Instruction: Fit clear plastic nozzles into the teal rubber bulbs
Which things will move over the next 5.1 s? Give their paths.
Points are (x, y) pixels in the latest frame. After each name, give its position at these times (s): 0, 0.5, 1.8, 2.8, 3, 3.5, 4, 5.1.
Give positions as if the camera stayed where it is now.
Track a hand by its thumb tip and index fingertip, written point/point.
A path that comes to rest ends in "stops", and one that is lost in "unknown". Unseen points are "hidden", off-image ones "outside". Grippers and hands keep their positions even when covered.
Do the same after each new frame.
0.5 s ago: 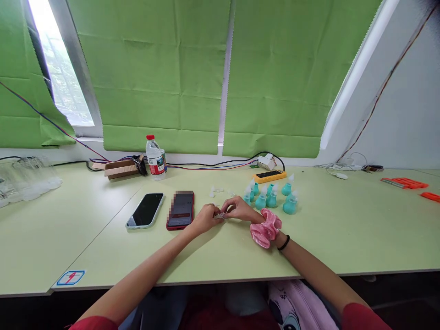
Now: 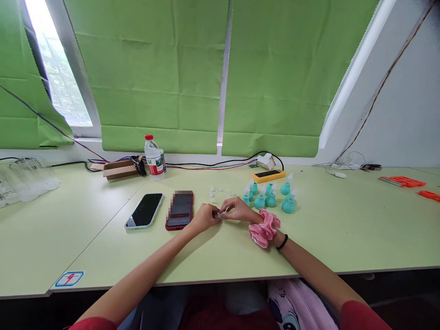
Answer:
teal rubber bulb: (254, 188) (254, 188) (254, 188) (254, 188) (254, 188) (254, 174) (253, 161) (229, 213)
clear plastic nozzle: (219, 215) (220, 214) (222, 208) (219, 205) (219, 203) (217, 205) (216, 201) (220, 207)
left hand: (219, 219)/(220, 219) (219, 219)/(221, 219) (225, 210)/(222, 208) (223, 205)/(223, 207) (221, 203)/(224, 203) (221, 208)/(222, 202) (221, 201)/(219, 202) (224, 206)/(225, 209)
right hand: (221, 217)/(219, 215) (221, 216)/(219, 215) (223, 212)/(219, 207) (226, 211)/(223, 204) (244, 184)/(242, 179) unknown

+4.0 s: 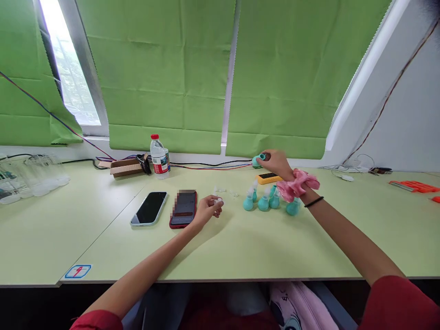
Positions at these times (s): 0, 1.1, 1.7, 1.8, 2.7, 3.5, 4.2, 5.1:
teal rubber bulb: (258, 161) (233, 213) (240, 221) (240, 222) hidden (237, 213) (233, 216) (234, 215)
clear plastic nozzle: (219, 201) (224, 206) (228, 212) (228, 213) hidden (228, 209) stops
clear plastic nozzle cap: hidden hidden hidden hidden (214, 190) (221, 206) (219, 210) (220, 209)
left hand: (225, 201)/(223, 202) (228, 206)/(228, 209) (232, 215)/(232, 216) (232, 215)/(233, 216) (213, 193)/(216, 194) (218, 204)/(221, 204) (221, 208)/(222, 211) (222, 205)/(222, 211)
right hand: (258, 160)/(260, 158) (232, 215)/(232, 215) (231, 223)/(236, 224) (231, 222)/(236, 224) unknown

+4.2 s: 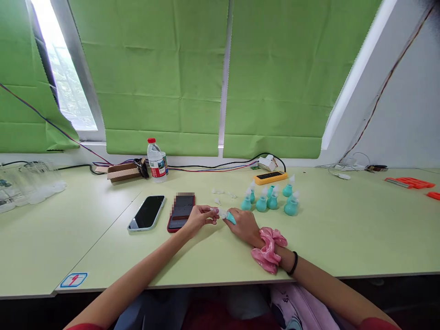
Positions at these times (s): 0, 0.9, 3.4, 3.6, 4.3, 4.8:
teal rubber bulb: (231, 218) (231, 218) (201, 186) stops
clear plastic nozzle: (223, 214) (223, 214) (201, 179) stops
clear plastic nozzle cap: (217, 213) (218, 212) (200, 174) stops
left hand: (218, 210)/(220, 214) (219, 208)/(220, 213) (225, 196)/(228, 193) (222, 201)/(228, 199) (222, 213)/(228, 202) (225, 212)/(226, 211)
right hand: (224, 219)/(228, 221) (219, 221)/(224, 224) (226, 211)/(222, 207) (231, 209)/(224, 204) stops

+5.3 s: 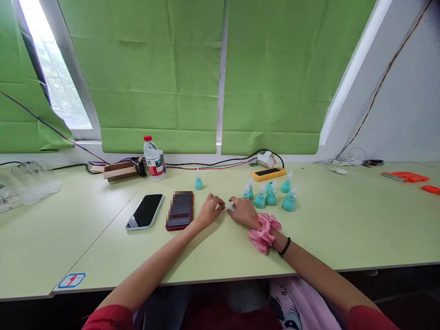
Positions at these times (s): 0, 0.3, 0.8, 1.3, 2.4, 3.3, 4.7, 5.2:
teal rubber bulb: (269, 189) (269, 189) (269, 189) (269, 189) (269, 189) (269, 189) (266, 179) (231, 205)
clear plastic nozzle: (230, 205) (228, 207) (226, 207) (227, 209) (222, 209) (220, 206) (219, 200) (219, 198)
left hand: (224, 206)/(226, 206) (222, 207)/(226, 205) (222, 208)/(224, 206) (224, 209)/(226, 207) (222, 212)/(227, 206) (224, 208)/(227, 202) (223, 201)/(220, 193) (224, 200)/(222, 195)
right hand: (229, 210)/(228, 202) (231, 211)/(224, 204) (228, 211)/(224, 205) (229, 212)/(223, 200) (226, 211)/(227, 199) (225, 208)/(224, 205) (260, 171)/(265, 169) (231, 206)/(232, 201)

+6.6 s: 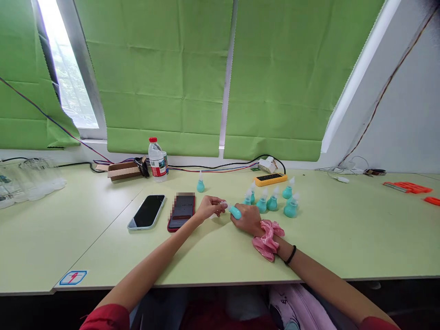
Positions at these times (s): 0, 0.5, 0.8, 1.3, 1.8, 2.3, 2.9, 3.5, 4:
clear plastic nozzle: (225, 205) (225, 208) (226, 207) (229, 208) (237, 197) (232, 204) (231, 207) (233, 209) (234, 210)
clear plastic nozzle cap: hidden hidden hidden hidden (220, 209) (220, 209) (221, 200) (228, 206) (230, 208)
left hand: (228, 206)/(227, 204) (228, 208)/(229, 206) (230, 208)/(230, 206) (231, 207)/(232, 206) (221, 196)/(221, 196) (221, 210)/(223, 205) (224, 204)/(220, 199) (227, 207)/(231, 205) (228, 207)/(232, 208)
right hand: (233, 214)/(236, 214) (233, 218)/(235, 218) (232, 219)/(237, 221) (237, 217)/(236, 224) (237, 202)/(238, 211) (233, 209)/(232, 205) (235, 212)/(232, 208) (237, 214)/(232, 207) (237, 212)/(236, 211)

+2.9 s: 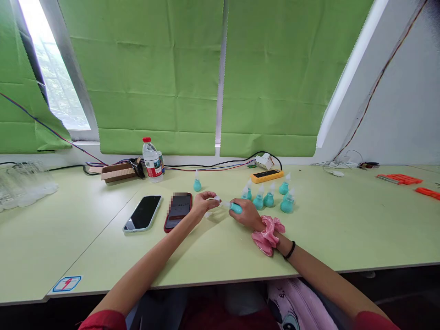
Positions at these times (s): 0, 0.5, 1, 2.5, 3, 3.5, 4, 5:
teal rubber bulb: (236, 208) (238, 210) (238, 210) hidden (222, 205) (204, 194) (204, 195) (204, 198)
clear plastic nozzle: (228, 205) (230, 207) (231, 208) hidden (222, 196) hidden hidden (203, 191)
clear plastic nozzle cap: (217, 199) (225, 205) (226, 207) (229, 198) (222, 191) hidden hidden (203, 186)
clear plastic nozzle: (208, 214) (208, 214) (208, 214) (208, 214) (208, 214) (208, 214) (208, 214) (218, 210)
left hand: (220, 203)/(216, 197) (223, 205)/(227, 203) (224, 206)/(229, 206) (230, 198)/(231, 203) (222, 194)/(223, 192) (208, 191)/(207, 188) (209, 192)/(210, 183) (216, 213)/(224, 203)

